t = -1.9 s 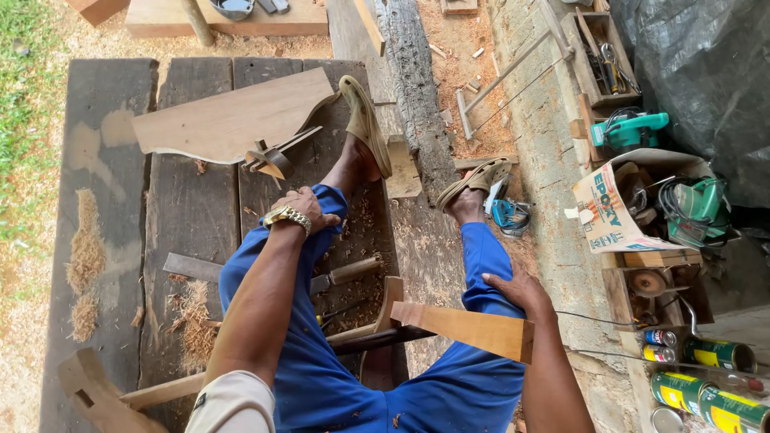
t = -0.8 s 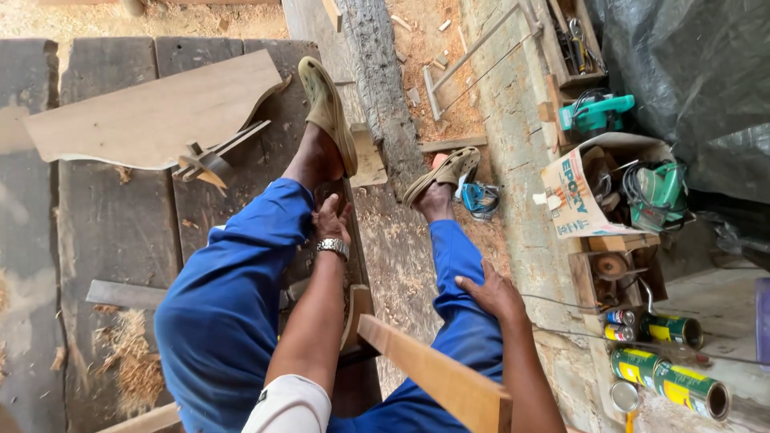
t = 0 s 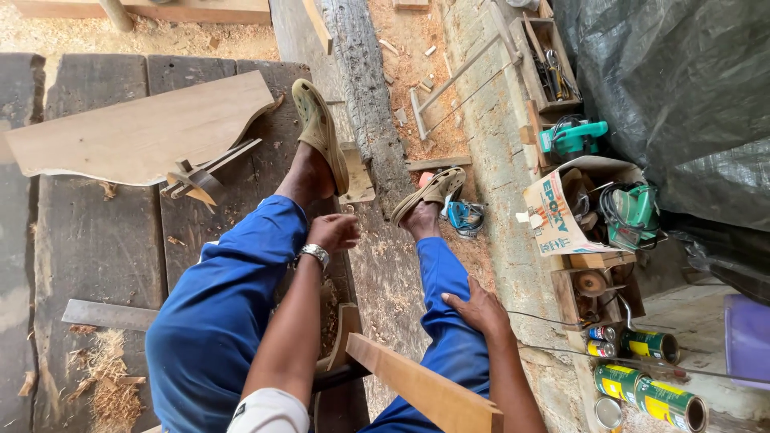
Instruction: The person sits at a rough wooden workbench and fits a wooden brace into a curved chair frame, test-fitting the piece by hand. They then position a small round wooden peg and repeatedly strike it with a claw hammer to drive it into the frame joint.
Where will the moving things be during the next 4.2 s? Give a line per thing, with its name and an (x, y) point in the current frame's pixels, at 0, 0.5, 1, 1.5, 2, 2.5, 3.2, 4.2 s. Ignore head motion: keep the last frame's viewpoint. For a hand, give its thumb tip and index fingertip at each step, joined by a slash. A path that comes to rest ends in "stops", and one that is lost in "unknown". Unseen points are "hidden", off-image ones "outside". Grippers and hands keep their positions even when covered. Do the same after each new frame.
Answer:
left hand: (348, 212)/(352, 215) (314, 210)/(300, 190) (293, 244)/(255, 196) (290, 242)/(253, 197) (291, 230)/(259, 191) (290, 228)/(249, 183) (292, 235)/(253, 210) (262, 237)/(221, 197)
right hand: (443, 297)/(473, 274) (443, 298)/(472, 274) (444, 298)/(474, 276) (448, 299)/(475, 281) (440, 299)/(467, 276) (450, 300)/(471, 283) (440, 311)/(474, 274) (426, 306)/(442, 291)

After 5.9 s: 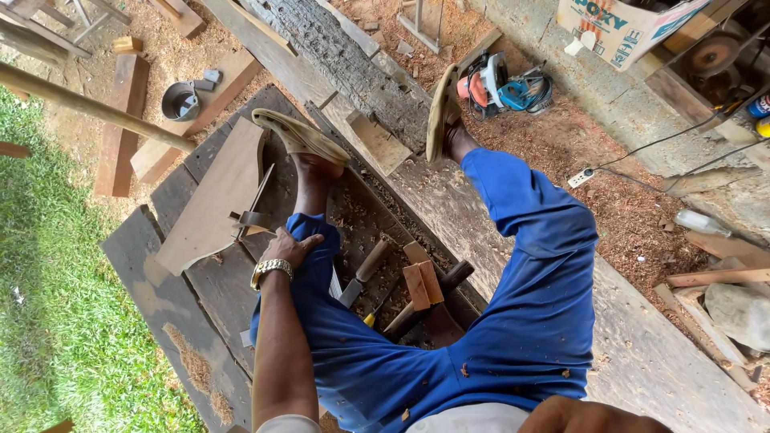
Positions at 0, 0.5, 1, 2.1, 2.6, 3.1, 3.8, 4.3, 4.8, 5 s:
straight wooden brace: (422, 284) (422, 284) (422, 284) (422, 284) (422, 284) (422, 284) (422, 284) (422, 284) (441, 290) (450, 287)
left hand: (322, 235)/(284, 233) (323, 233)/(285, 233) (327, 234)/(289, 231) (329, 240)/(292, 236) (328, 238)/(292, 235) (329, 237)/(292, 233) (329, 244)/(289, 229) (327, 253)/(296, 233) (419, 252)/(441, 248) (440, 252)/(463, 257)

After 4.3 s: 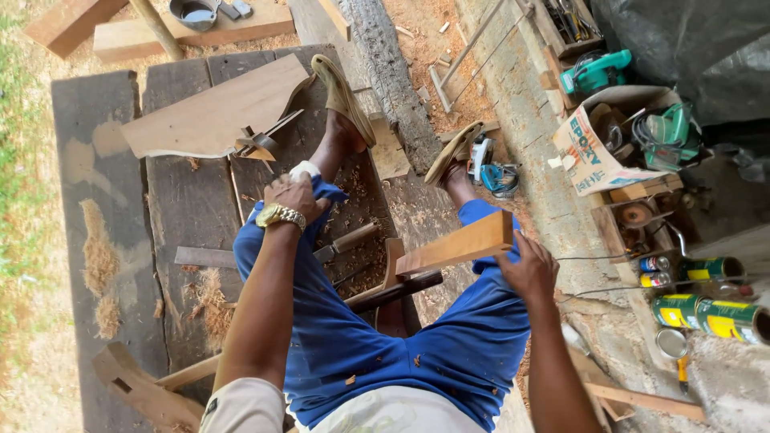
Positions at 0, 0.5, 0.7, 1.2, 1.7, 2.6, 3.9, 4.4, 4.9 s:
straight wooden brace: (455, 247) (485, 264) (484, 267) (477, 276) (471, 290) (472, 281) (468, 291) (468, 252) (468, 274)
left hand: (331, 205)/(304, 173) (437, 236)/(450, 241) (451, 243)/(459, 257) (450, 243)/(454, 264) (448, 255)/(450, 272) (450, 259)/(455, 255) (450, 249)/(448, 278) (444, 231)/(450, 239) (447, 236)/(453, 266)
right hand: (496, 257)/(518, 235) (573, 265)/(492, 224) (583, 262)/(492, 261) (565, 262)/(486, 266) (555, 277)/(482, 283) (537, 213)/(493, 266) (540, 248)/(489, 295) (535, 180)/(488, 229) (570, 245)/(485, 259)

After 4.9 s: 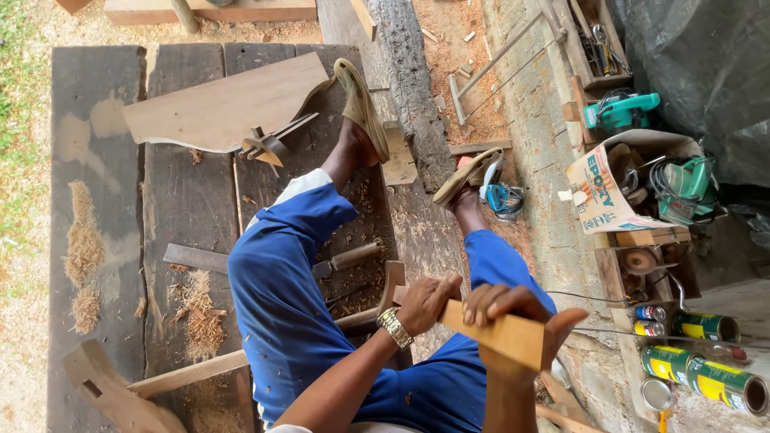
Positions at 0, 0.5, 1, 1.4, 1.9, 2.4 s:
straight wooden brace: (472, 322) (479, 336) (488, 265) (463, 373) (476, 287) (472, 294)
left hand: (451, 276)/(452, 305) (458, 287)/(457, 306) (458, 244)/(465, 264) (452, 309)/(450, 324) (454, 261)/(461, 267) (466, 310)/(455, 283)
right hand: (589, 316)/(498, 318) (574, 318)/(502, 337) (569, 228)/(508, 255) (538, 372)/(484, 396) (560, 249)/(505, 279) (564, 256)/(504, 255)

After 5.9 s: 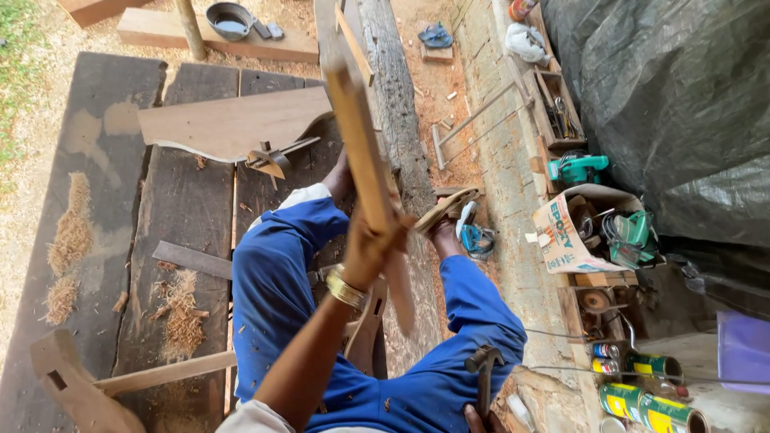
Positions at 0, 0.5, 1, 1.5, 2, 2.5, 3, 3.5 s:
straight wooden brace: (371, 192) (254, 216) (344, 232) (157, 259) (300, 217) (296, 252) (290, 183) (360, 119)
dark claw hammer: (484, 385) (481, 372) (478, 377) (428, 348) (425, 360) (435, 385) (443, 382) (545, 325)
left hand: (405, 224)/(399, 209) (224, 160)/(296, 173) (328, 157)/(389, 163) (167, 324)/(215, 305) (295, 254)/(281, 201) (289, 194)/(334, 198) (264, 166)/(312, 151) (330, 195)/(313, 145)
right hand: (469, 404)/(475, 402) (466, 392)/(471, 406) (463, 394)/(476, 409) (424, 357)/(444, 368) (415, 359)/(421, 384) (425, 372)/(420, 384) (426, 375)/(428, 382) (522, 321)/(520, 327)

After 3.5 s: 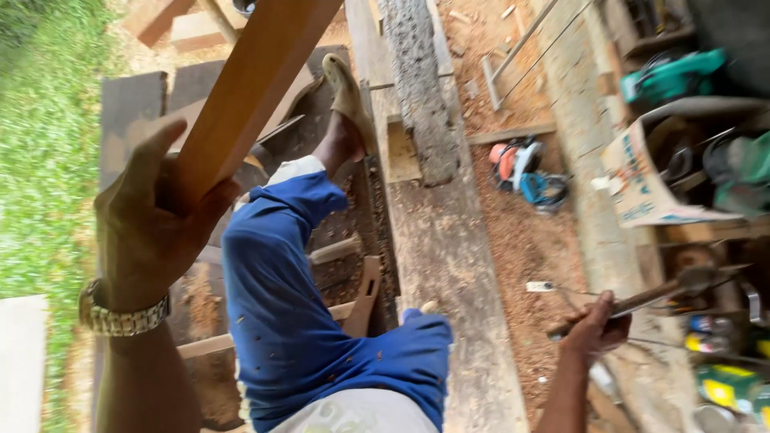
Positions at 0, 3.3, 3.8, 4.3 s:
straight wooden brace: (247, 84) (305, 355) (244, 364) (326, 303)
dark claw hammer: (638, 303) hidden hidden (419, 172)
left hand: (233, 185)/(183, 134) (325, 358)/(325, 369) (268, 391)/(249, 396) (340, 371)/(320, 365)

